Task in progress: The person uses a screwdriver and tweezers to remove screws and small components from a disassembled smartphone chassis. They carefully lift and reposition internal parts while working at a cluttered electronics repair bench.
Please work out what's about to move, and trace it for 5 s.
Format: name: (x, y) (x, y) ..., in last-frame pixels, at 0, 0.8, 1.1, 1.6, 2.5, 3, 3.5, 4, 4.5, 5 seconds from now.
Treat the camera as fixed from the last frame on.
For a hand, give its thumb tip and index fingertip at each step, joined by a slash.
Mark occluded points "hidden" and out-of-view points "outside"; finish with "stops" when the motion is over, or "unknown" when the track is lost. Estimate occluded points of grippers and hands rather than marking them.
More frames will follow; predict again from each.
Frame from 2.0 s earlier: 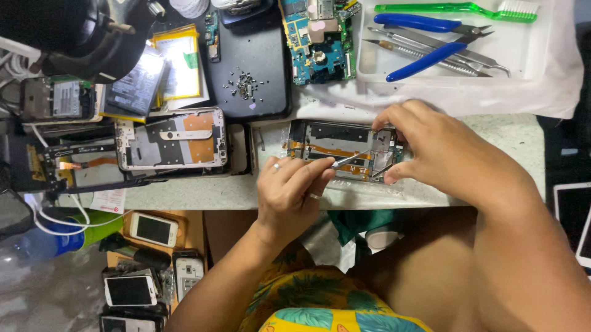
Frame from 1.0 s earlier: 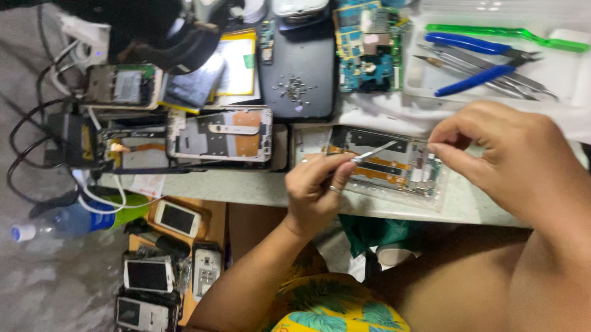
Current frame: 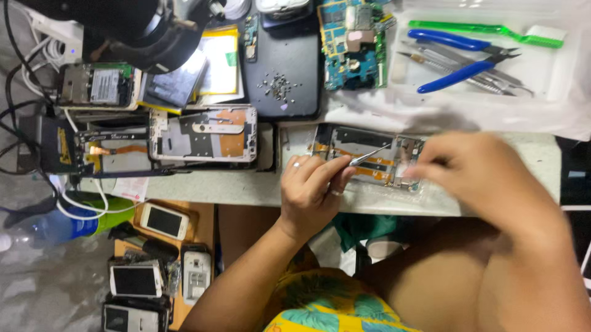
open smartphone chassis with orange flex cables: (368, 159) (368, 159) (368, 159) (368, 157) (366, 159) (366, 157) (382, 160) (370, 155) (373, 160) (378, 156)
silver precision screwdriver with red cap: (356, 161) (298, 149) (302, 145) (327, 170) (384, 191) (393, 200) (414, 102) (510, 40) (511, 43) (477, 56)
silver craft knife with ribbed handle: (457, 74) (457, 74) (457, 74) (457, 74) (457, 74) (457, 74) (457, 74) (457, 74) (457, 74) (401, 125)
left hand: (352, 169)/(347, 160) (300, 166)/(283, 157) (303, 164)/(291, 157) (324, 182)/(307, 167) (368, 210)/(376, 200) (389, 214)/(378, 230) (386, 124)/(387, 115) (447, 57)/(433, 62) (456, 44)/(438, 45) (466, 21)/(464, 18)
right hand: (416, 169)/(417, 162) (421, 158)/(422, 143) (413, 162)/(409, 150) (410, 160)/(406, 145) (408, 165)/(401, 145) (399, 175)/(405, 149) (398, 175)/(407, 149) (401, 177)/(404, 149) (406, 173)/(410, 151) (409, 162)/(417, 148)

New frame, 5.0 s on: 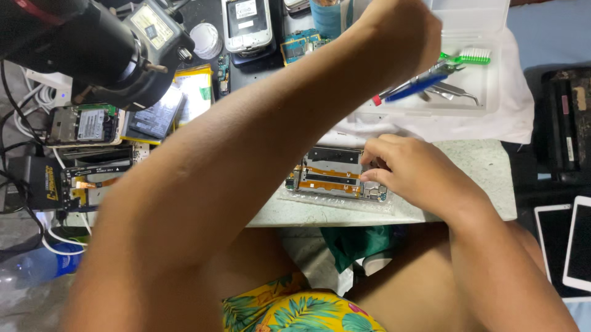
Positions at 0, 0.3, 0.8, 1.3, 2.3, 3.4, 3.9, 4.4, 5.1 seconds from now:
silver craft knife with ribbed handle: (347, 148) (326, 172) (298, 205) (321, 246) (326, 248) (335, 244) (337, 242) (307, 223) (307, 190)
left hand: (402, 56)/(401, 53) (398, 30)/(402, 26) (330, 188)/(322, 182) (342, 223)/(336, 219) (344, 209)/(339, 209) (344, 229)/(330, 242) (344, 229)/(341, 228) (333, 207)/(324, 203) (334, 177)/(329, 175)
right hand: (364, 177)/(371, 164) (373, 168)/(367, 166) (369, 172)/(361, 164) (365, 178)/(360, 164) (365, 178)/(361, 165) (363, 180)/(361, 164) (364, 183)/(360, 163) (379, 190)/(367, 148) (372, 208)/(382, 153)

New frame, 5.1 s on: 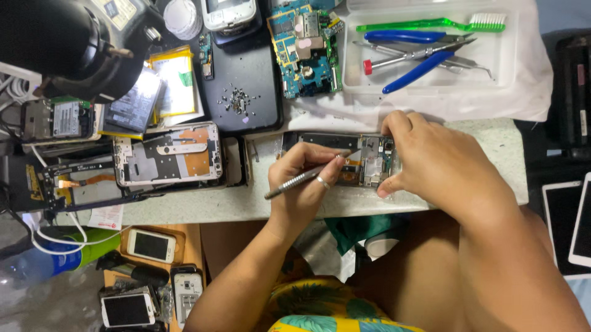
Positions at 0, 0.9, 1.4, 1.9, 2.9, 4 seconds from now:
open smartphone chassis with orange flex cables: (345, 160) (337, 150) (336, 150) (337, 153) (335, 156) (336, 159)
silver craft knife with ribbed handle: (310, 174) (312, 177) (310, 181) (312, 182) (355, 207) (364, 206)
left hand: (339, 160)/(333, 159) (341, 160)/(331, 160) (339, 161)/(325, 165) (340, 162)/(326, 166) (369, 201)/(370, 189) (371, 204)/(362, 207)
right hand: (381, 192)/(391, 131) (381, 185)/(392, 129) (393, 180)/(390, 132) (399, 154)/(388, 130) (391, 146)/(388, 131) (391, 149)/(387, 132)

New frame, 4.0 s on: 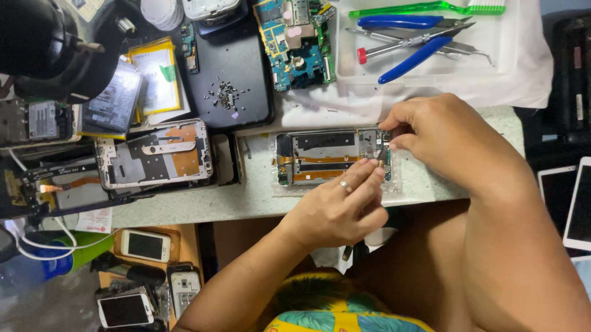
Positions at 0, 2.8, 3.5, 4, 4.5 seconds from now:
silver craft knife with ribbed handle: (364, 205) (355, 222) (353, 223) (341, 229) (330, 252)
left hand: (372, 202)/(362, 206) (369, 217)/(362, 209) (368, 219)/(363, 211) (359, 217)/(352, 209) (355, 233)/(345, 229)
right hand: (392, 144)/(386, 126) outside unknown

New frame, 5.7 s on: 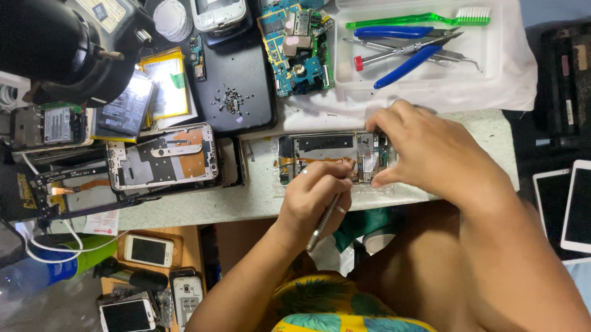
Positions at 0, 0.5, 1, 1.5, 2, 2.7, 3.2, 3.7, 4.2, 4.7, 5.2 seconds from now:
open smartphone chassis with orange flex cables: (333, 157) (347, 156) (347, 156) (346, 158) (345, 155) (337, 161) stops
silver craft knife with ribbed handle: (331, 208) (304, 167) outside (422, 18) stops
thin flat metal pry tool: (391, 48) (391, 48) hidden hidden hidden (294, 164) (315, 222) (336, 216) (338, 221) (332, 224) (332, 223)
left hand: (347, 185)/(343, 183) (343, 139)/(331, 132) outside (381, 25)/(377, 33) (410, 8)/(395, 23) (315, 168)/(313, 159) (338, 205)/(335, 200) (347, 203)/(346, 193) (346, 208)/(345, 208) (344, 205)/(341, 208) (350, 203)/(341, 207)
right hand: (377, 182)/(374, 126) (386, 182)/(361, 127) (389, 186)/(363, 139) (387, 185)/(360, 141) (389, 183)/(365, 140) (390, 185)/(365, 127) (386, 185)/(362, 129) (385, 185)/(364, 129) stops

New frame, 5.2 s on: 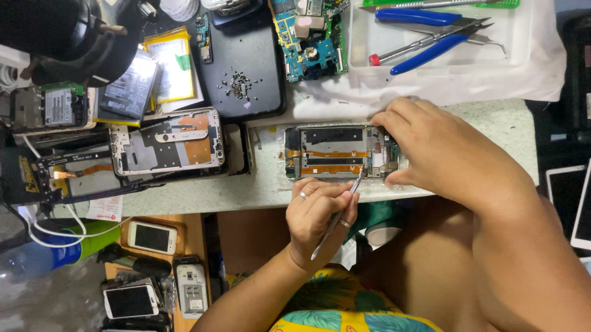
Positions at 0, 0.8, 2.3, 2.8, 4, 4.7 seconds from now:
open smartphone chassis with orange flex cables: (341, 152) (344, 159) (345, 159) (348, 157) (345, 129) (349, 131)
thin flat metal pry tool: (337, 217) (349, 222) (345, 221) (352, 222) (344, 181) (339, 183)
left hand: (357, 196)/(347, 202) (361, 201)/(356, 206) (365, 199)/(356, 204) (366, 202)/(360, 207) (358, 161)/(346, 166) (353, 162)/(345, 158)
right hand: (395, 182)/(376, 120) (397, 180)/(374, 120) (401, 179)/(375, 113) (410, 179)/(391, 116) (398, 115)/(382, 85) (403, 121)/(387, 83)

